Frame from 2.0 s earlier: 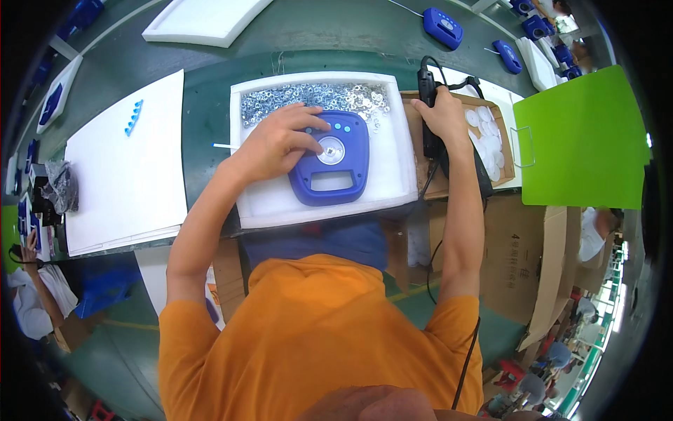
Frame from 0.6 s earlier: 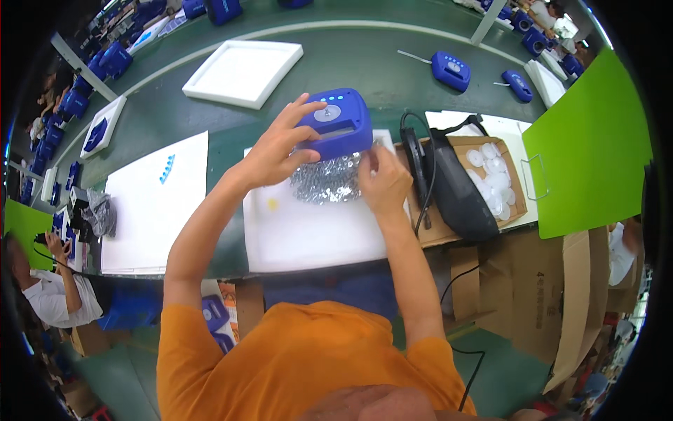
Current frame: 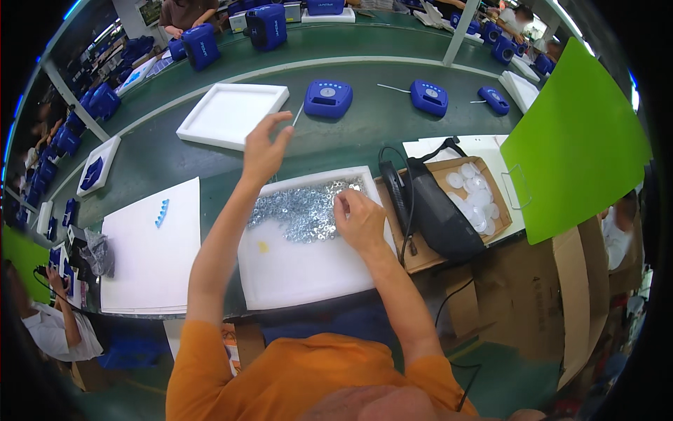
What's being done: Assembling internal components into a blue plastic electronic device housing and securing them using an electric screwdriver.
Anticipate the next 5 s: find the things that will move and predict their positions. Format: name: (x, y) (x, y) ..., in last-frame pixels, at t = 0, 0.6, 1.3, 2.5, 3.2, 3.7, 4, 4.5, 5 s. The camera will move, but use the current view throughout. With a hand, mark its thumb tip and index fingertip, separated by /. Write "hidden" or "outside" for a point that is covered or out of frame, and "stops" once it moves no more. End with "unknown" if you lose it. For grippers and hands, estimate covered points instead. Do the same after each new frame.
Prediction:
left hand: (291, 132)/(289, 115) (270, 233)/(285, 213) (265, 378)/(323, 322) (256, 346)/(277, 285) (245, 304)/(259, 261) (177, 240)/(200, 229) (141, 216)/(161, 215) (132, 211)/(148, 212) (133, 202)/(149, 204)

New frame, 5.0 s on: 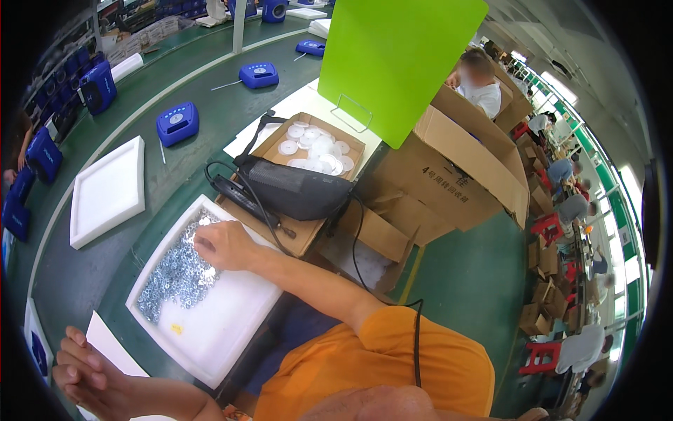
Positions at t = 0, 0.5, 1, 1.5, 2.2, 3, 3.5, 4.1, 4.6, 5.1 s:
left hand: (67, 375)/(76, 368) (68, 378)/(76, 369) (70, 378)/(77, 367) (114, 363)/(128, 333) (248, 398)/(240, 367) outside/(240, 359) outside/(240, 371) (254, 388)/(234, 344) outside/(233, 370) outside/(166, 393)
right hand: (197, 246)/(201, 244) (198, 247)/(202, 244) (200, 249)/(203, 246) (212, 237)/(214, 235) (217, 228)/(219, 227) (211, 238)/(213, 237) (207, 244)/(210, 242) (210, 240)/(213, 239) (211, 236)/(214, 237) (212, 234)/(215, 234)

